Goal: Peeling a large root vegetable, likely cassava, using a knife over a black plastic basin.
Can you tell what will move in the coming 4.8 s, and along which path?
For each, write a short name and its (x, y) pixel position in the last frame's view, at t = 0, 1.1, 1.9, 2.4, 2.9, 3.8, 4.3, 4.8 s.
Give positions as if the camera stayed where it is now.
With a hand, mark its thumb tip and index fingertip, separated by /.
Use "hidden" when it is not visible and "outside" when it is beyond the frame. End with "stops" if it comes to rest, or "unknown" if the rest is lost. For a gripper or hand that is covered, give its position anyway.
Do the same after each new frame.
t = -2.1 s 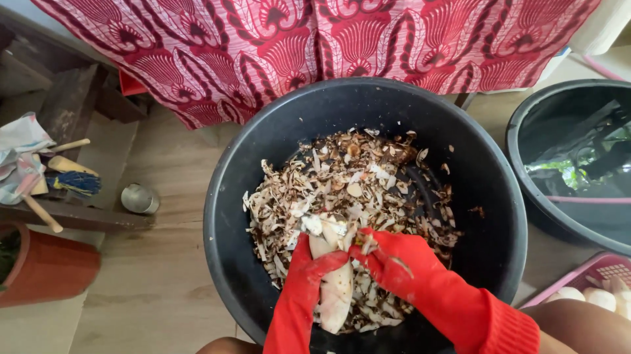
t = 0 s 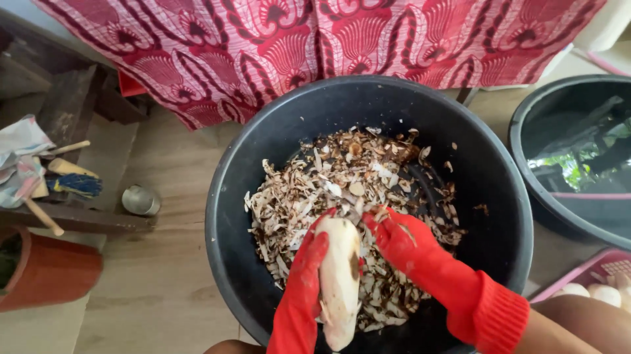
peeled white cassava root: (339, 281) (329, 265) (325, 261) (310, 258) (303, 258) (300, 256) (302, 257) (319, 269)
yellow-handled peeler knife: (363, 213) (357, 225) (355, 240) (354, 265) (357, 270) (363, 265) (355, 264) (371, 213)
left hand: (324, 233)/(329, 216) (318, 229)/(316, 212) (306, 237)/(301, 232) (284, 221)/(287, 207) (274, 221)/(274, 204) (268, 222)/(267, 203) (270, 223)/(272, 205) (284, 222)/(299, 208)
right hand: (369, 218)/(372, 232) (382, 227)/(371, 228) (370, 240)/(364, 239) (365, 276)/(373, 270) (365, 282)/(379, 278) (370, 276)/(379, 276) (364, 274)/(387, 284) (376, 234)/(393, 238)

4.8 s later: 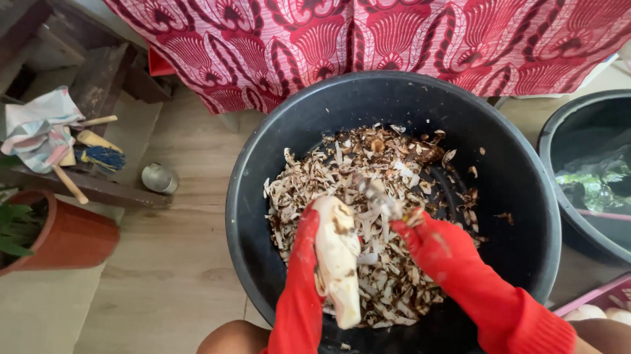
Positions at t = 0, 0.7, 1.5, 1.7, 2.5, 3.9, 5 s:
peeled white cassava root: (337, 260) (328, 254) (334, 261) (322, 255) (332, 257) (353, 260) (350, 272)
yellow-handled peeler knife: (392, 209) (379, 234) (387, 218) (380, 248) (384, 231) (382, 205) (380, 208)
left hand: (307, 209)/(320, 198) (329, 246)/(312, 210) (310, 212)/(333, 209) (340, 228)/(316, 236) (333, 245)/(317, 217) (338, 216)/(334, 201) (349, 258)/(346, 208)
right hand: (397, 231)/(413, 237) (390, 250)/(397, 263) (401, 226)/(405, 226) (389, 262)/(395, 263) (404, 235)/(399, 236) (397, 223)/(390, 227) (402, 222)/(392, 218)

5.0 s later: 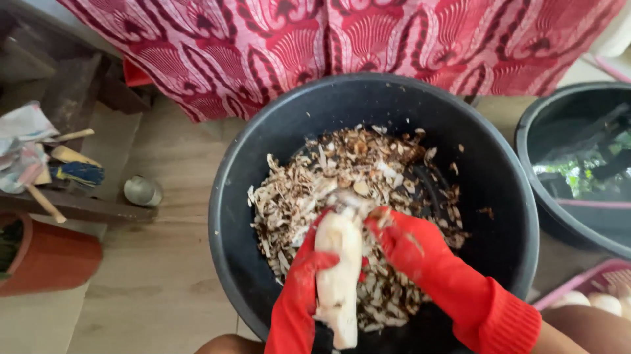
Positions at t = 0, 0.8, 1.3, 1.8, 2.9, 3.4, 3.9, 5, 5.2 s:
peeled white cassava root: (338, 276) (337, 264) (333, 262) (337, 272) (326, 260) (334, 264) (340, 268) (418, 172) (418, 172)
yellow-handled peeler knife: (365, 208) (369, 210) (359, 222) (362, 202) (367, 210) (358, 218) (365, 199) (478, 137) (524, 129)
left hand: (335, 263)/(331, 212) (339, 267)/(329, 217) (335, 257)/(315, 206) (321, 238)/(325, 209) (321, 251)/(322, 238) (329, 228)/(329, 211) (322, 230)/(325, 208) (338, 232)/(334, 209) (384, 201)/(376, 178)
right hand: (388, 221)/(377, 218) (383, 231)/(374, 229) (377, 232)/(378, 240) (385, 216)/(377, 215) (378, 226)/(379, 220) (386, 217)/(373, 214) (381, 210)/(381, 233) (486, 148)/(471, 167) (535, 139)/(504, 160)

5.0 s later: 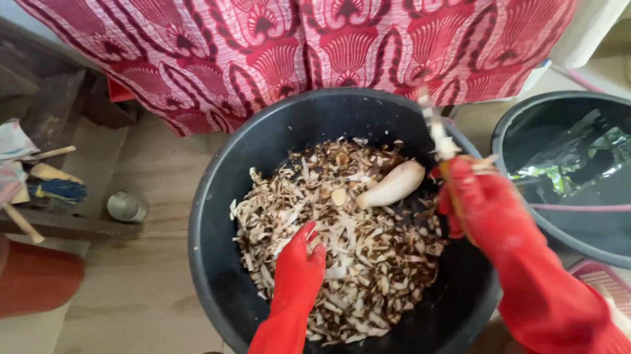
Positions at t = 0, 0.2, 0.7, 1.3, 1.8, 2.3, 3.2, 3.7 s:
peeled white cassava root: (393, 185) (393, 185) (417, 175) (381, 240) (322, 264) (321, 278) (324, 267) (329, 258)
yellow-handled peeler knife: (446, 152) (486, 145) (482, 146) (415, 210) (359, 258) (379, 206) (350, 253) (348, 238)
left hand: (320, 245)/(316, 222) (364, 214)/(357, 191) (415, 202)/(404, 167) (402, 234)/(382, 200) (352, 283)/(342, 244) (353, 291)/(326, 235) (337, 277)/(320, 246) (340, 277)/(317, 244)
right hand: (453, 164)/(441, 181) (495, 156)/(471, 175) (496, 167)/(484, 180) (425, 228)/(423, 217) (370, 263)/(381, 268) (382, 221)/(386, 221) (358, 257)/(375, 267) (360, 256)/(372, 264)

